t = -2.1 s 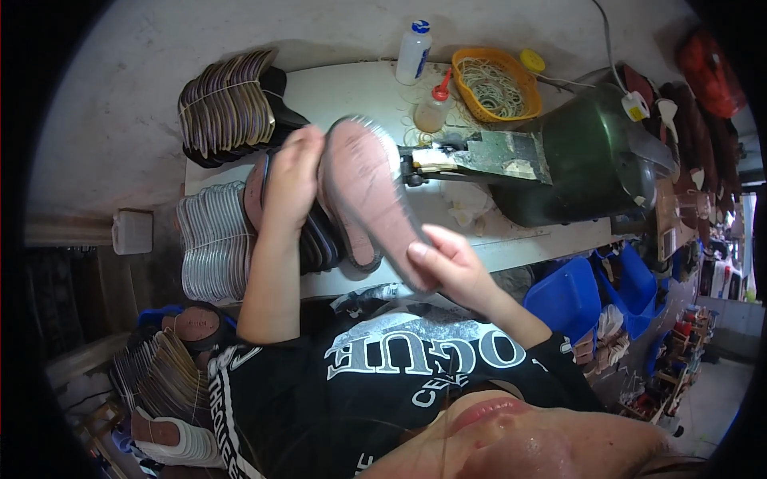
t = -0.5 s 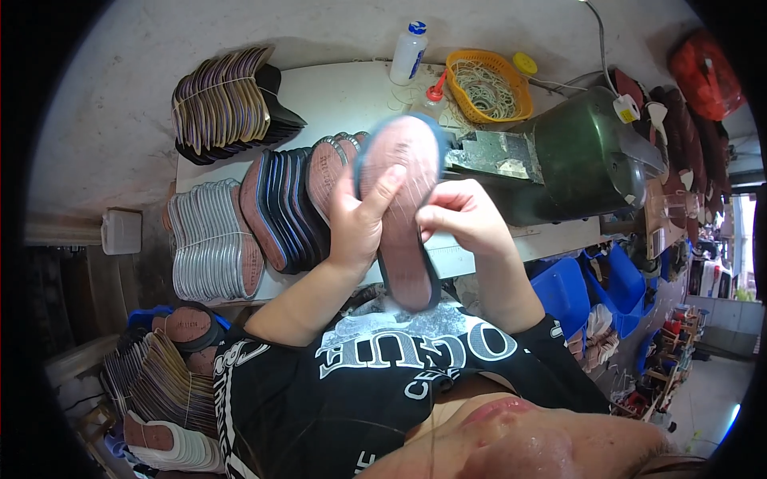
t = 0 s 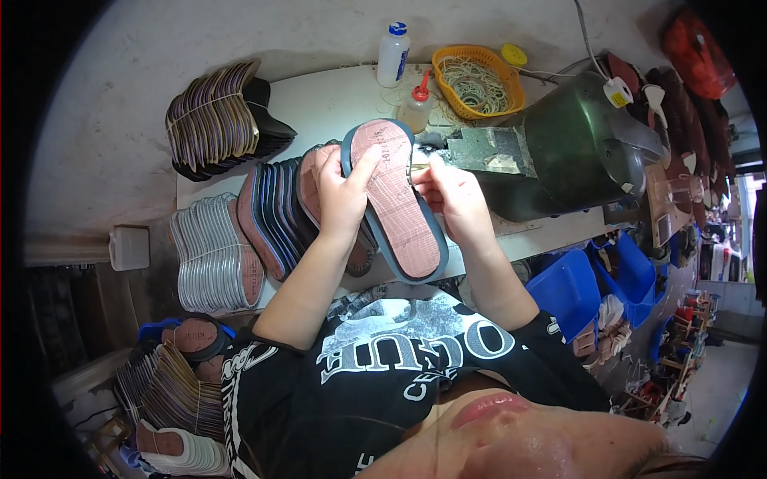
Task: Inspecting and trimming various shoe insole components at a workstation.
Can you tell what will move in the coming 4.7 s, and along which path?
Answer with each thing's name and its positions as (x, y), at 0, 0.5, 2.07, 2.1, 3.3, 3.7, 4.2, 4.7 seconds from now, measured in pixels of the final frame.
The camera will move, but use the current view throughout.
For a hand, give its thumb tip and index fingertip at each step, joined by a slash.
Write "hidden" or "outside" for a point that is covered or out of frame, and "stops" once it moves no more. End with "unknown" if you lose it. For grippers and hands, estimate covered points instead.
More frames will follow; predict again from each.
pink insole with blue-grey edging: (393, 199) (405, 175) (343, 183) (343, 184) (401, 190) (390, 162) (388, 155) (383, 152)
left hand: (376, 154)/(372, 153) (384, 126)/(380, 127) (388, 156)/(368, 157) (388, 157)/(368, 158) (395, 133)/(362, 154) (394, 153)/(388, 144) (386, 137)/(345, 116) (378, 144)/(374, 130)
right hand: (428, 164)/(413, 185) (438, 225)/(415, 242) (423, 153)/(397, 159) (422, 153)/(397, 160) (406, 231)/(392, 222) (402, 179)/(384, 174) (393, 185)/(375, 190) (409, 161)/(382, 169)

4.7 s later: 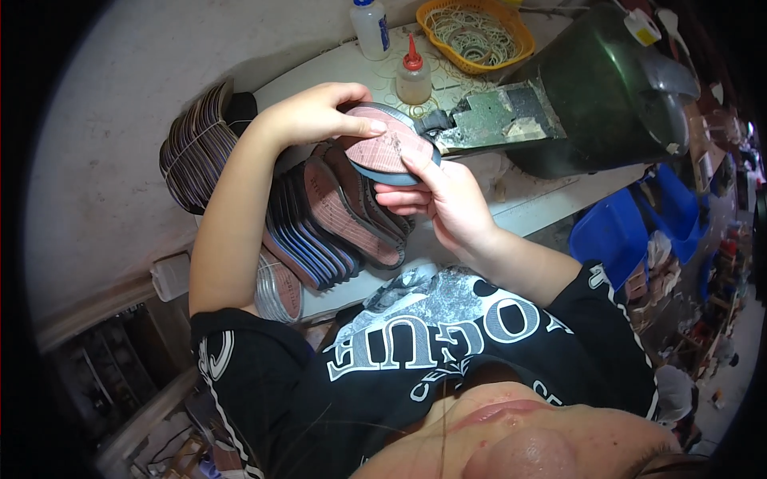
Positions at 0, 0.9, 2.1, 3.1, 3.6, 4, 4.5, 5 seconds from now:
pink insole with blue-grey edging: (386, 141) (403, 204) (342, 207) (347, 219) stops
pink insole with blue-grey edging: hidden hidden hidden (289, 229) (272, 221) (296, 200) (400, 240) (398, 209)
left hand: (377, 135)/(371, 118) (398, 155)/(385, 185) (276, 205)/(248, 204) (290, 223)/(278, 212) (286, 223)/(258, 214) (329, 232)/(234, 221) (372, 201)/(384, 174) (383, 178)/(371, 159)
right hand: (414, 151)/(388, 163) (410, 199)/(401, 189) (380, 241)/(381, 226) (388, 255)/(392, 250) (393, 250)/(396, 247) (376, 269)/(370, 241) (436, 223)/(394, 222) (412, 197)/(416, 209)

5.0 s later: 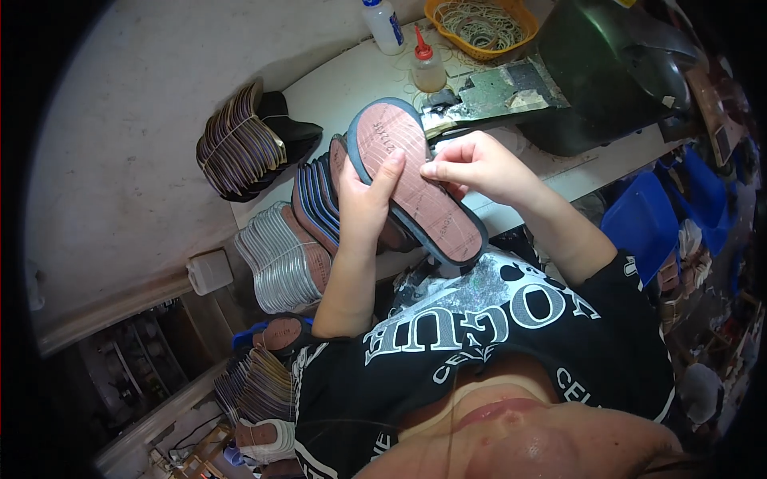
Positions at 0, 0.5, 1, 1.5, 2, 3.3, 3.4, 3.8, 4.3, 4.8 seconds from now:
pink insole with blue-grey edging: (413, 182) (411, 153) (413, 139) (403, 117) (384, 116) (390, 184) (401, 187) (429, 172) (407, 144) (405, 131)
left hand: (397, 153)/(387, 139) (387, 110)/(382, 107) (392, 86)/(396, 82) (401, 100)/(410, 68) (405, 121)/(402, 99) (411, 126)/(400, 146) (413, 121)/(401, 149) (417, 110)/(387, 146) (394, 93)/(387, 114) (408, 121)/(399, 117)
right hand: (425, 169)/(430, 183) (457, 129)/(436, 155) (449, 179)/(431, 195) (429, 133)/(408, 151) (421, 131)/(401, 145) (428, 116)/(410, 134) (429, 115)/(411, 131) (446, 214)/(432, 204) (426, 160)/(411, 156) (411, 171)/(401, 178)

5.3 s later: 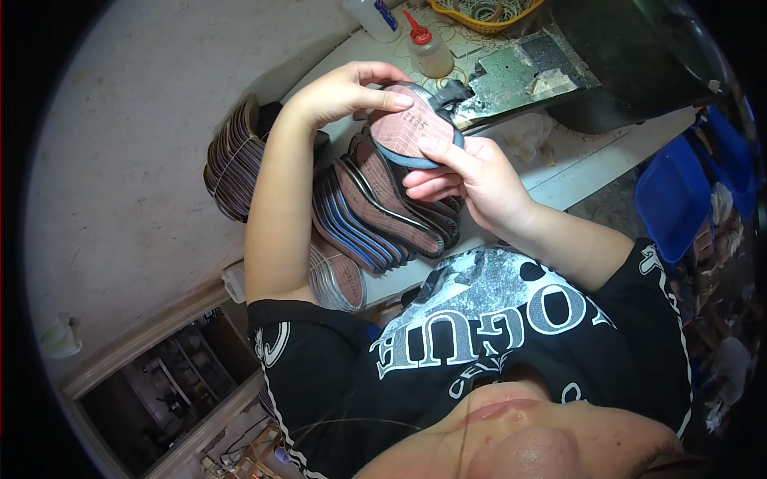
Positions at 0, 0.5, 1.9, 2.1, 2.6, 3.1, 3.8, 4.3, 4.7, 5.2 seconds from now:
pink insole with blue-grey edging: (407, 125) (379, 153) (430, 145) (390, 155) (391, 205) stops
pink insole with blue-grey edging: hidden hidden hidden hidden (323, 210) (306, 218) (417, 208) (438, 220) (405, 183) (429, 160)
left hand: (407, 103)/(411, 88) (397, 130)/(372, 137) (399, 115)/(377, 149) (330, 114)/(355, 142) (357, 216)/(321, 219) (334, 235)/(287, 229) (382, 182)/(380, 145) (406, 206)/(418, 178) (384, 166)/(383, 158) (380, 136)/(388, 139)
right hand: (431, 140)/(412, 157) (451, 117)/(422, 141) (460, 191)/(460, 201) (414, 212)/(427, 218) (422, 221)/(419, 205) (427, 233)/(427, 225) (441, 218)/(415, 204) (437, 258)/(406, 212) (436, 206)/(445, 217) (436, 137)/(449, 156)

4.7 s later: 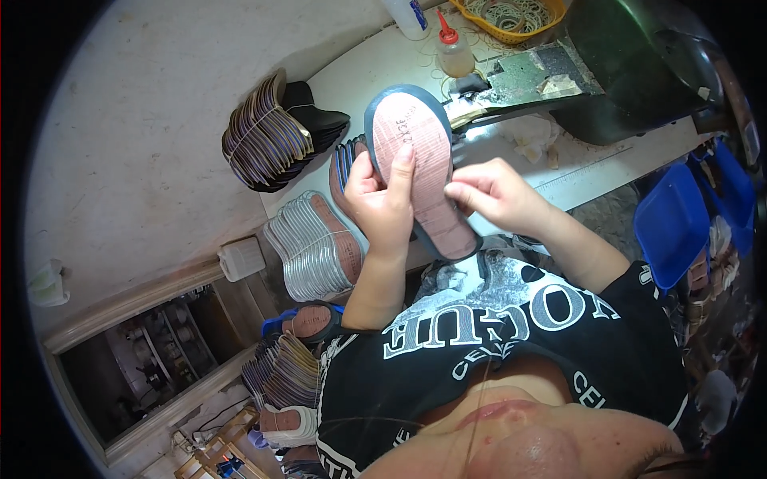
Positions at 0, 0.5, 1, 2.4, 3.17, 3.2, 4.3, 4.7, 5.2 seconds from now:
pink insole with blue-grey edging: (422, 171) (446, 155) (448, 142) (413, 112) (427, 178) (435, 179) (437, 130) (433, 123) (427, 112)
left hand: (405, 153)/(404, 146) (402, 127)/(408, 132) (400, 105)/(405, 113) (435, 109)/(414, 99) (441, 112)/(420, 139) (443, 113)/(421, 142) (431, 107)/(427, 103) (419, 96)/(410, 102) (425, 95)/(422, 71)
right hand: (449, 198)/(456, 211) (456, 133)/(466, 153) (488, 157)/(469, 162) (455, 111)/(430, 131) (454, 110)/(440, 126) (455, 112)/(441, 128) (450, 137)/(433, 136) (438, 162)/(429, 175) (439, 123)/(422, 147)

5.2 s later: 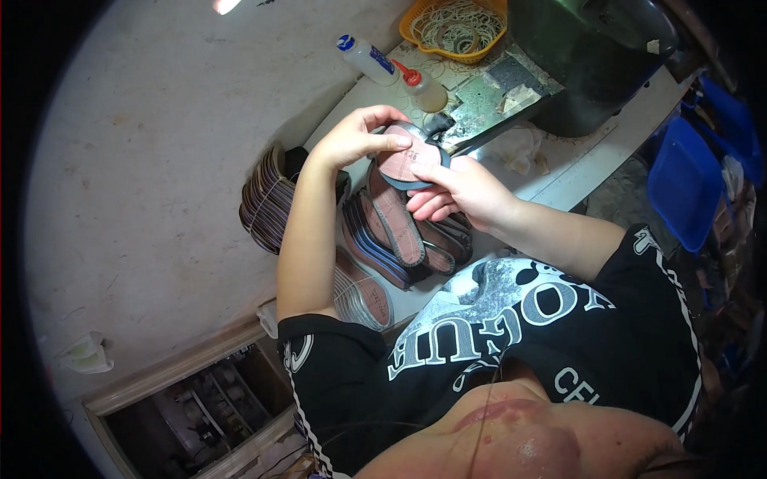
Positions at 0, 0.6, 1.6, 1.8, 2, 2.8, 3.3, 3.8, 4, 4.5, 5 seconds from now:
pink insole with blue-grey edging: (406, 156) (391, 206) (435, 173) (422, 169) (398, 233) (377, 211) (377, 211) (377, 211) (377, 211) (377, 211) hidden
pink insole with blue-grey edging: hidden hidden hidden hidden hidden (356, 265) (399, 222) (452, 221) (456, 226) (437, 206) (434, 187)
left hand: (403, 139)/(397, 115) (399, 160)/(392, 171) (412, 153)/(387, 179) (391, 143)/(384, 168) (333, 202)/(355, 204) (369, 273)/(319, 258) (404, 249)/(340, 200) (433, 200)/(429, 173) (433, 196)/(440, 173) (404, 182)/(409, 179) (390, 161)/(396, 184)
right hand: (419, 164)/(412, 187) (422, 147)/(409, 178) (472, 205)/(468, 210) (450, 192)/(445, 197) (449, 245)/(446, 244) (453, 257)/(449, 253) (426, 228)/(408, 205) (457, 224)/(438, 186) (466, 239)/(451, 215) (440, 192)/(450, 200) (445, 154)/(444, 175)

